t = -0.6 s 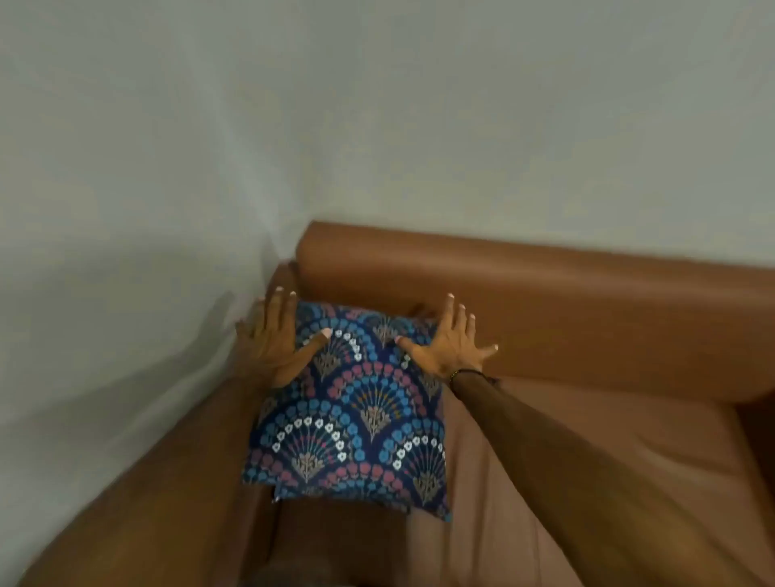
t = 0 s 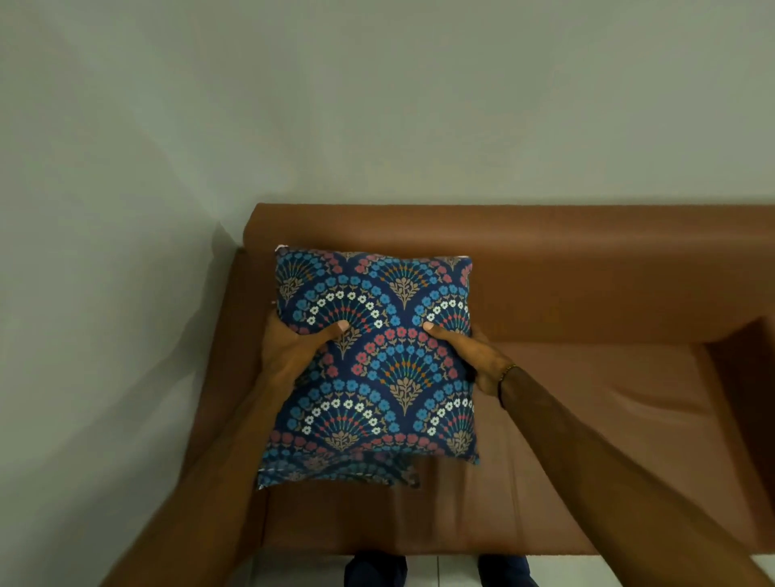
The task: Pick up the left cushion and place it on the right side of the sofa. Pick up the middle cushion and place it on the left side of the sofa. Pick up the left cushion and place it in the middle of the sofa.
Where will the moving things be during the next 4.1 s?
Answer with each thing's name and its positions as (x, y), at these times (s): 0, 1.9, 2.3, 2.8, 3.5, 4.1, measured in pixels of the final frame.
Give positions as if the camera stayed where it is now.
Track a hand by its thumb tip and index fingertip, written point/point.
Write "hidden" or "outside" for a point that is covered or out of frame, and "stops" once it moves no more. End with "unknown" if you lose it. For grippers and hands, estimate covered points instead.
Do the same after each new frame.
blue fan-patterned cushion: (373, 353) (697, 332) stops
blue fan-patterned cushion: (345, 470) (345, 470) (344, 397) (483, 326) (529, 334) (529, 334)
left hand: (345, 324)/(293, 300) (362, 360)/(333, 339) (309, 350)/(269, 352) (455, 344)/(419, 313) (417, 370)/(398, 354) (323, 374)/(286, 364)

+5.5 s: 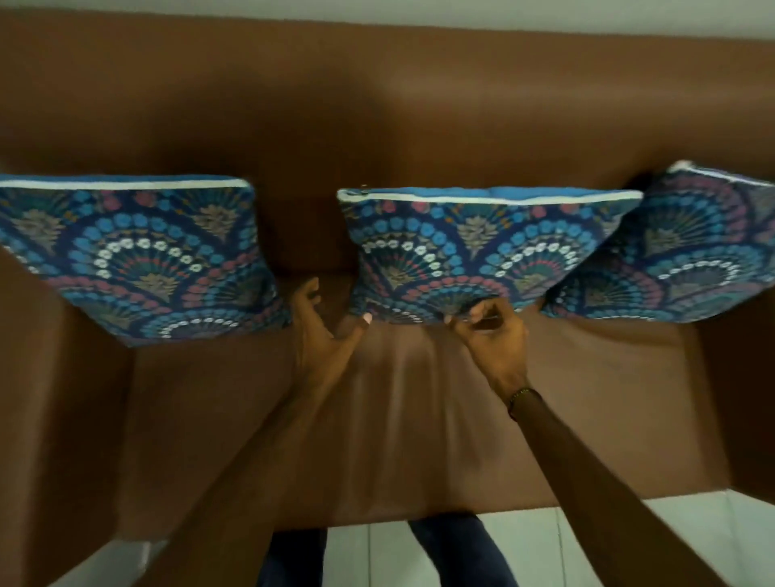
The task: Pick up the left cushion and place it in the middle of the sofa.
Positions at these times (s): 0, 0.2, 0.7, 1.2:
blue fan-patterned cushion: (472, 254) (453, 256) (436, 250) (453, 244)
left hand: (377, 315)/(322, 278) (416, 301)/(355, 247) (400, 291)/(346, 242) (541, 315)/(521, 293)
right hand: (457, 316)/(484, 315) (509, 292)/(556, 257) (482, 292)/(531, 250) (626, 303)/(676, 281)

